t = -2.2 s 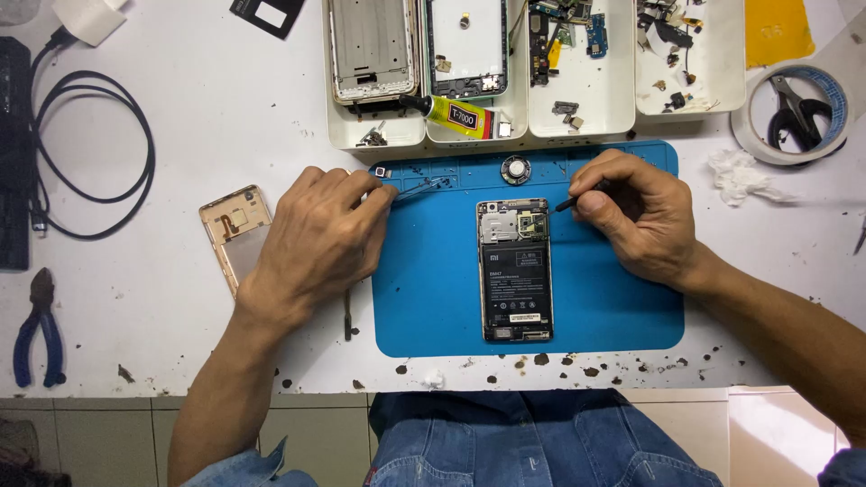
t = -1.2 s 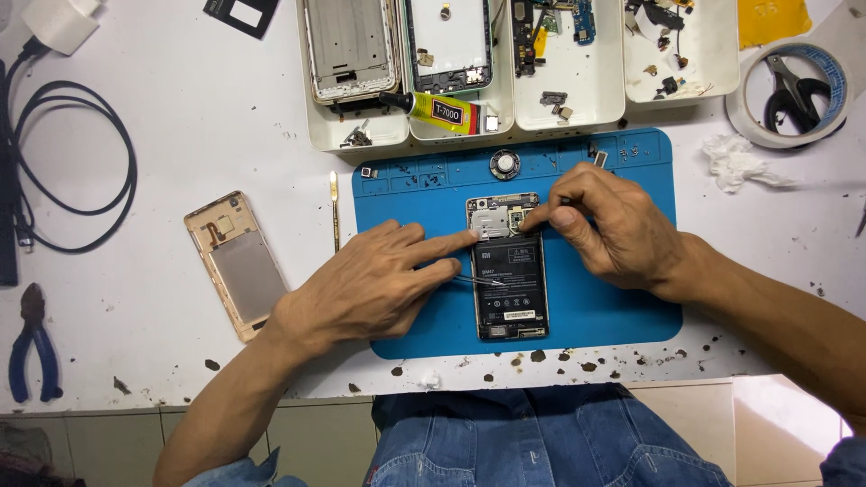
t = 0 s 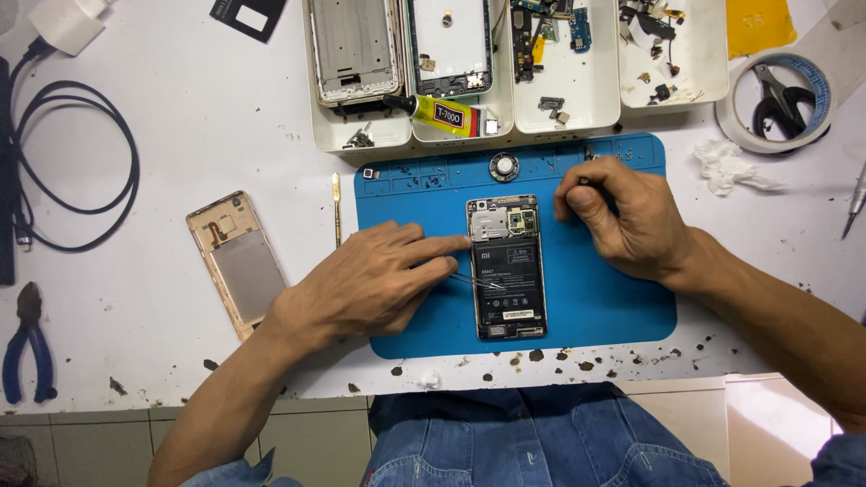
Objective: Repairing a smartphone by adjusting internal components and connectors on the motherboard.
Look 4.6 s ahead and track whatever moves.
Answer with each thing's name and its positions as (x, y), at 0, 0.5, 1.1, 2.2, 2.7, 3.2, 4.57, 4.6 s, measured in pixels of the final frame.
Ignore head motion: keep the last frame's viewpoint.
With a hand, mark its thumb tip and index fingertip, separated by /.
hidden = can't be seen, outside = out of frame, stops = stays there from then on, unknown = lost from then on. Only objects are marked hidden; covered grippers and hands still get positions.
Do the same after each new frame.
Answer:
left hand: (432, 273)/(448, 275) (412, 268)/(437, 262) (412, 271)/(436, 266) (429, 269)/(439, 264) (416, 267)/(437, 263) (416, 272)/(442, 261) (432, 263)/(445, 264) (432, 263)/(445, 264)
right hand: (569, 187)/(562, 195) (523, 349)/(514, 263) (528, 288)/(533, 238) (564, 213)/(531, 188) (563, 208)/(531, 188) (559, 220)/(534, 209) stops

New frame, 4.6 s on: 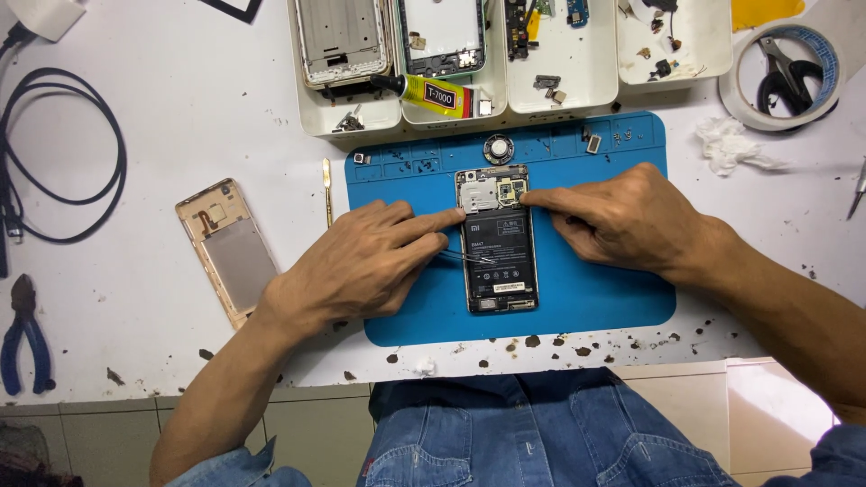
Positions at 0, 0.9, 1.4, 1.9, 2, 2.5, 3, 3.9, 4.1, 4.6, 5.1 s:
metal tweezers: (463, 256) (463, 256) (462, 255) (464, 254) (464, 254) (465, 252) (465, 252) (464, 247) (464, 248) (441, 244) (442, 239)
thin black pry tool: hidden hidden hidden hidden hidden hidden hidden hidden hidden (535, 151) (505, 143)
left hand: (425, 250)/(438, 251) (426, 249)/(439, 250) (427, 248)/(438, 250) (429, 251)/(441, 250) (430, 252)/(442, 250) (428, 249)/(442, 250) (428, 252)/(442, 251) (430, 245)/(442, 245) (429, 245)/(443, 244) (408, 242)/(412, 245) (413, 243)/(414, 246)
right hand: (560, 201)/(529, 200) (562, 199)/(529, 197) (561, 199)/(532, 199) (561, 199)/(531, 201) (559, 198)/(528, 197) (560, 198)/(523, 196) (563, 195)/(526, 186) (564, 194)/(523, 180) (545, 206)/(521, 184) (523, 168)/(500, 159) (483, 143)/(471, 148)

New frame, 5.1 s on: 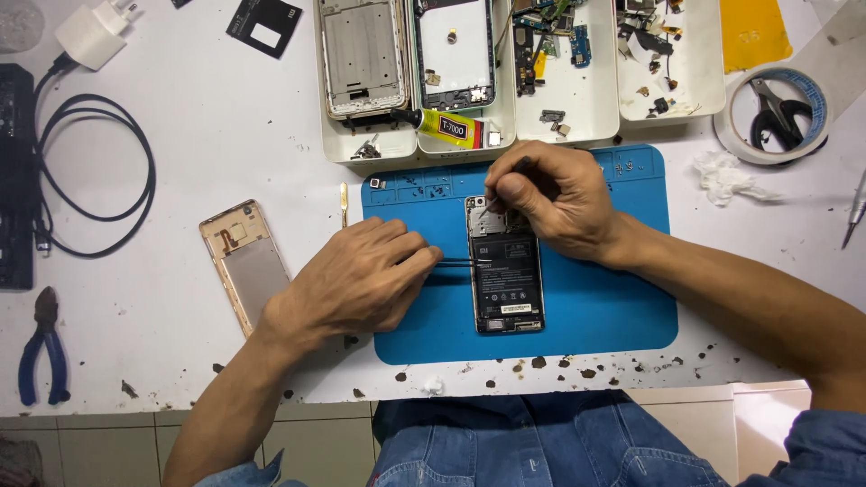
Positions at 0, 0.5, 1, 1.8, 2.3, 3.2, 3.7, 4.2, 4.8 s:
metal tweezers: (453, 262) (439, 229) (434, 230) (435, 237) stops
thin black pry tool: (516, 176) (533, 160) (508, 194) (501, 209) (496, 221) hidden hidden hidden hidden
left hand: (426, 266)/(427, 269) (407, 238)/(421, 231) (403, 239)/(416, 234) (403, 240)/(412, 244) stops
right hand: (495, 175)/(483, 179) (554, 137)/(520, 154) (497, 190)/(493, 190) (475, 208)/(465, 209) (470, 225)/(463, 222) (467, 247)/(458, 245) (468, 235)/(459, 234) stops

